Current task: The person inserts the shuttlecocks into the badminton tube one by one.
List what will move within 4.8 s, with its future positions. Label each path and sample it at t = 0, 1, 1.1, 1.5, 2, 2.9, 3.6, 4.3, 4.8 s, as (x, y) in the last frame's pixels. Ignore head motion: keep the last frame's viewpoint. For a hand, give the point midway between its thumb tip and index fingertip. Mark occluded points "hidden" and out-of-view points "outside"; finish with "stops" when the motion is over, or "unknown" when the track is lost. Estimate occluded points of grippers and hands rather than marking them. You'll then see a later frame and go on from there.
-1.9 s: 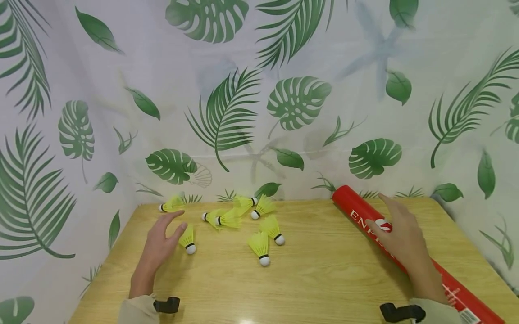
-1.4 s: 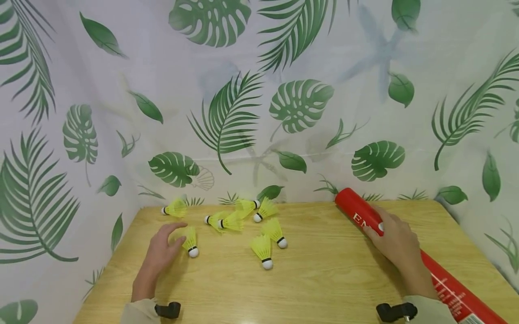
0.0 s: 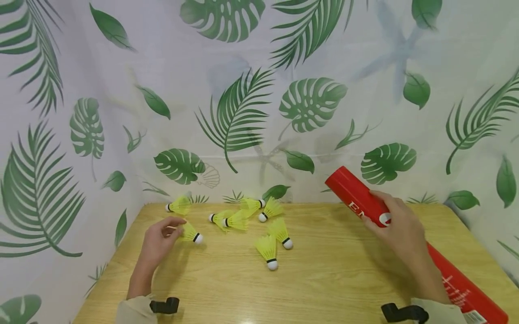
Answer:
red shuttlecock tube: (407, 243) (392, 227) (390, 227) (383, 224) (378, 225) (373, 227) (371, 228) (369, 229) (367, 229)
yellow shuttlecock: (191, 233) (190, 225) (191, 223) (197, 219) (204, 210) (230, 192) (257, 185) (268, 184) (278, 185)
left hand: (198, 220) (196, 214) (195, 213) (200, 210) (205, 202) (229, 186) (254, 179) (265, 177) (277, 179)
right hand: (366, 202) (359, 196) (359, 197) (357, 198) (352, 200) (347, 202) (343, 204) (339, 205) (335, 207)

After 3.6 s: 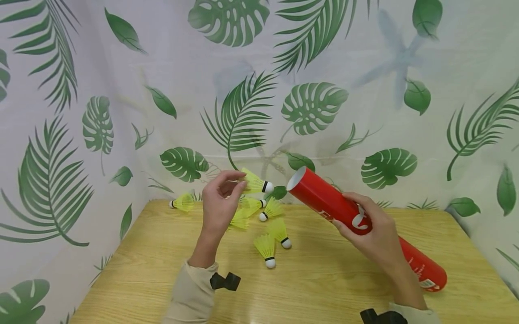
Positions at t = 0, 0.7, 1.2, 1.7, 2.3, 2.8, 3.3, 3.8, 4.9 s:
red shuttlecock tube: (367, 229) (365, 230) (364, 231) (363, 231) (365, 231) (367, 231) (369, 233) (374, 232) (380, 232)
yellow shuttlecock: (257, 184) (268, 183) (277, 184) (285, 184) (288, 183) (289, 186) (291, 187) hidden hidden
left hand: (255, 178) (265, 177) (277, 179) (287, 185) (291, 191) (294, 194) (296, 195) (277, 202) (273, 232)
right hand: (342, 206) (337, 207) (334, 209) (332, 209) (332, 209) (333, 211) (334, 212) (341, 210) (346, 208)

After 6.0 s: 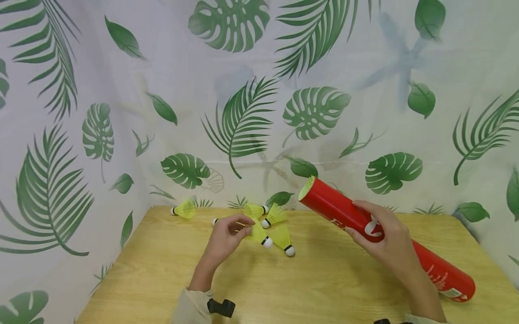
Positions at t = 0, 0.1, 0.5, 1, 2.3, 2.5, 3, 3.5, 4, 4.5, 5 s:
yellow shuttlecock: (260, 235) (257, 229) (253, 218) (253, 207) (288, 185) (292, 187) (300, 187) (303, 186) (305, 187) (305, 187) hidden
left hand: (261, 221) (258, 218) (250, 209) (250, 201) (282, 182) (288, 183) (300, 188) (306, 190) (308, 192) (305, 194) (290, 203)

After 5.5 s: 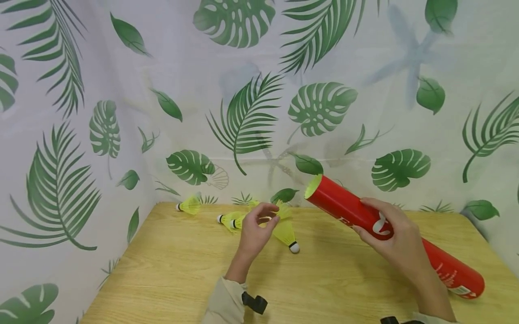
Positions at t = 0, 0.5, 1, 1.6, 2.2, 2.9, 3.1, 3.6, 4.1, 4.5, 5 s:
yellow shuttlecock: (288, 237) (288, 237) (290, 240) (286, 232) (281, 215) (278, 205) (283, 202) (282, 189) (292, 183) (301, 185) (305, 186)
left hand: (285, 208) (289, 221) (290, 226) (286, 219) (280, 207) (276, 200) (277, 198) (278, 188) (293, 181) (302, 185) (308, 187)

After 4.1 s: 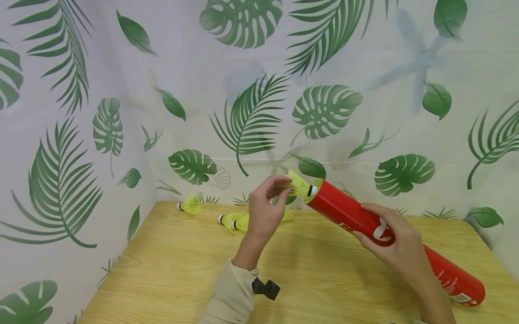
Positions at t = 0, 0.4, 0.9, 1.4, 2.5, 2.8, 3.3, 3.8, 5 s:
yellow shuttlecock: (301, 186) (308, 188) (311, 188) (315, 186) (314, 189) hidden hidden hidden hidden
left hand: (296, 184) (306, 187) (312, 190) (317, 192) (314, 196) (307, 198) (267, 199) (231, 196) (203, 205)

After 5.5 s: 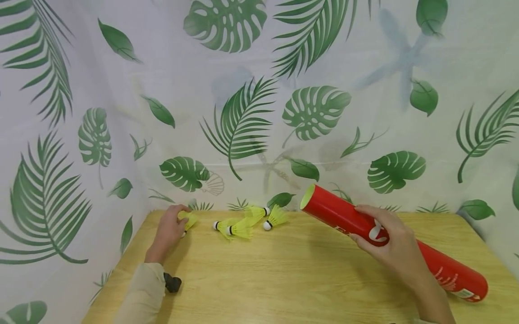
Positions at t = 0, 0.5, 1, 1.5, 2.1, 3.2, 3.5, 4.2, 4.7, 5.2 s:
red shuttlecock tube: (394, 243) (393, 243) (394, 242) (393, 242) (389, 242) (383, 241) (385, 242) (383, 242) (380, 244) (377, 246)
yellow shuttlecock: (187, 220) (185, 216) (198, 220) (208, 216) (218, 213) (254, 208) (257, 204) (271, 198) (281, 205) (281, 207)
left hand: (203, 211) (200, 211) (206, 210) (211, 203) (220, 205) (253, 199) (254, 195) (267, 193) (282, 201) (290, 205)
right hand: (354, 218) (355, 217) (355, 216) (355, 216) (351, 217) (349, 217) (351, 216) (349, 219) (345, 222) (340, 224)

